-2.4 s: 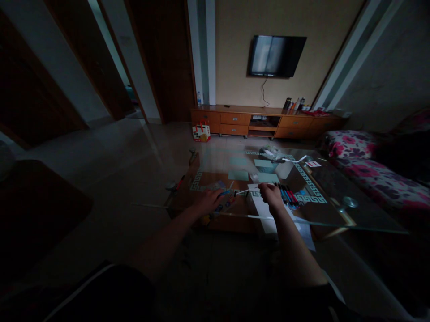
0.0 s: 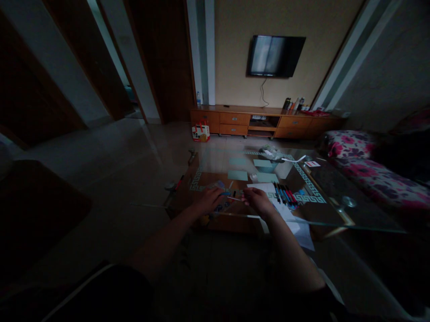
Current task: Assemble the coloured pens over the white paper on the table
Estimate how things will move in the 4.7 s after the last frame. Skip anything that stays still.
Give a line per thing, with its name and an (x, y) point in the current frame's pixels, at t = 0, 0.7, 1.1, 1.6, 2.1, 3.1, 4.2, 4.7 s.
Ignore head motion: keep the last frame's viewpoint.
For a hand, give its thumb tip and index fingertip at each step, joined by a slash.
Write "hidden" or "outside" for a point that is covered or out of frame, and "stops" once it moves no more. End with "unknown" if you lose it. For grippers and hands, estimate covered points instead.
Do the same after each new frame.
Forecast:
right hand: (245, 189)/(245, 191) (233, 201)/(231, 199) (232, 201)/(230, 198) (237, 201)/(236, 197) (247, 203)/(248, 200) (252, 199)/(258, 196) (252, 205)/(248, 200) (250, 207)/(247, 201)

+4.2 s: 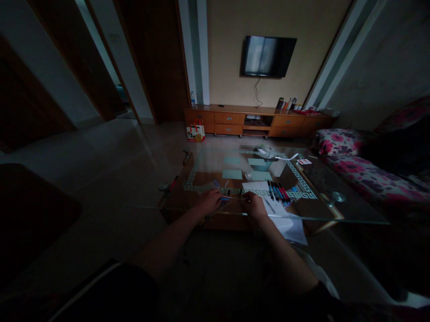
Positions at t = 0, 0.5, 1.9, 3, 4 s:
right hand: (246, 204)/(243, 198) (244, 205)/(242, 200) (245, 204)/(243, 200) (249, 196)/(242, 193) (245, 192)/(240, 192)

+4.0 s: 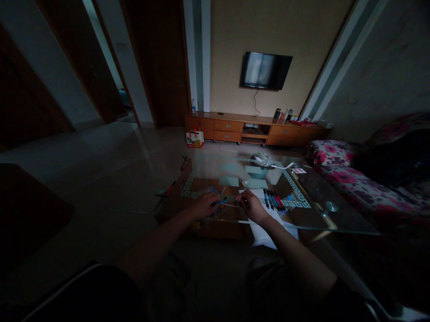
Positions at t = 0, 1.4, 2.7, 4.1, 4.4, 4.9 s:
right hand: (240, 199)/(236, 199) (236, 200)/(233, 199) (235, 200)/(230, 198) (236, 209)/(232, 207) (237, 213)/(233, 208) (239, 215)/(236, 209)

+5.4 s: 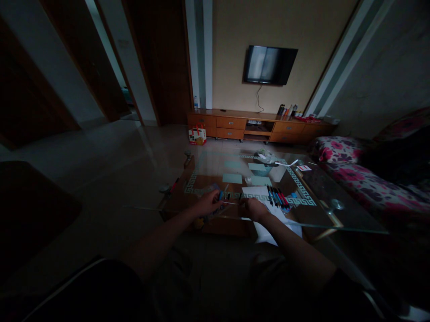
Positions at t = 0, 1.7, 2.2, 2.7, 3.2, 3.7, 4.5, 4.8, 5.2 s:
blue pen barrel: (220, 197) hidden (221, 197) (221, 197) (221, 196) (224, 198) (228, 202) stops
thin pen refill: (230, 203) (232, 206) (231, 204) (232, 204) (230, 203) (235, 195) (241, 192) stops
right hand: (243, 210)/(241, 206) (245, 210)/(244, 210) (244, 207)/(244, 208) (244, 210)/(244, 210) (239, 208)/(238, 208) (239, 194)/(240, 195) (244, 190)/(242, 191) (244, 189)/(246, 186) (243, 190)/(241, 192)

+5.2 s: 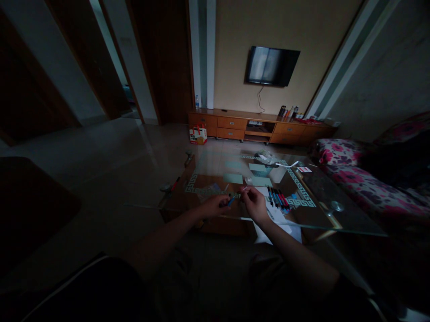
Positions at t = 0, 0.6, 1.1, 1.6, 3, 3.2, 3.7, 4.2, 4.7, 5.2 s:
thin pen refill: (241, 192) (238, 194) (239, 195) (239, 195) (233, 196) (232, 195) (229, 189) stops
left hand: (231, 210)/(230, 207) (233, 209)/(231, 209) (231, 208)/(228, 212) (231, 208)/(227, 211) (232, 210)/(235, 193) (232, 207)/(234, 194) (227, 202)/(230, 190) stops
right hand: (244, 191)/(242, 192) (240, 194)/(237, 197) (239, 195)/(238, 197) (238, 196)/(239, 201) (233, 201)/(232, 201) (234, 203)/(232, 201) (238, 208)/(235, 200) (237, 208)/(236, 200) (241, 207)/(240, 207) (242, 207)/(241, 208)

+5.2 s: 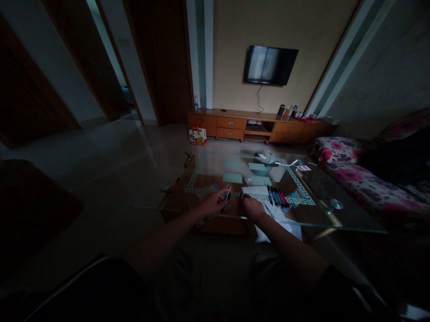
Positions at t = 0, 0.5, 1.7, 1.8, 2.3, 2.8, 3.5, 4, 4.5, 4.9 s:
thin pen refill: (229, 190) (229, 189) (233, 196) (233, 196) (233, 198) (233, 199) hidden hidden hidden hidden
left hand: (228, 203)/(230, 192) (228, 203)/(230, 192) (229, 209)/(233, 198) (228, 209)/(233, 198) (229, 210)/(233, 199) (229, 210)/(233, 201) (229, 209)/(231, 206) stops
right hand: (241, 206)/(241, 207) (239, 202)/(238, 203) (241, 191)/(240, 189) (241, 191)/(240, 189) (240, 193)/(239, 190) (239, 194)/(238, 190) (236, 197)/(235, 193) stops

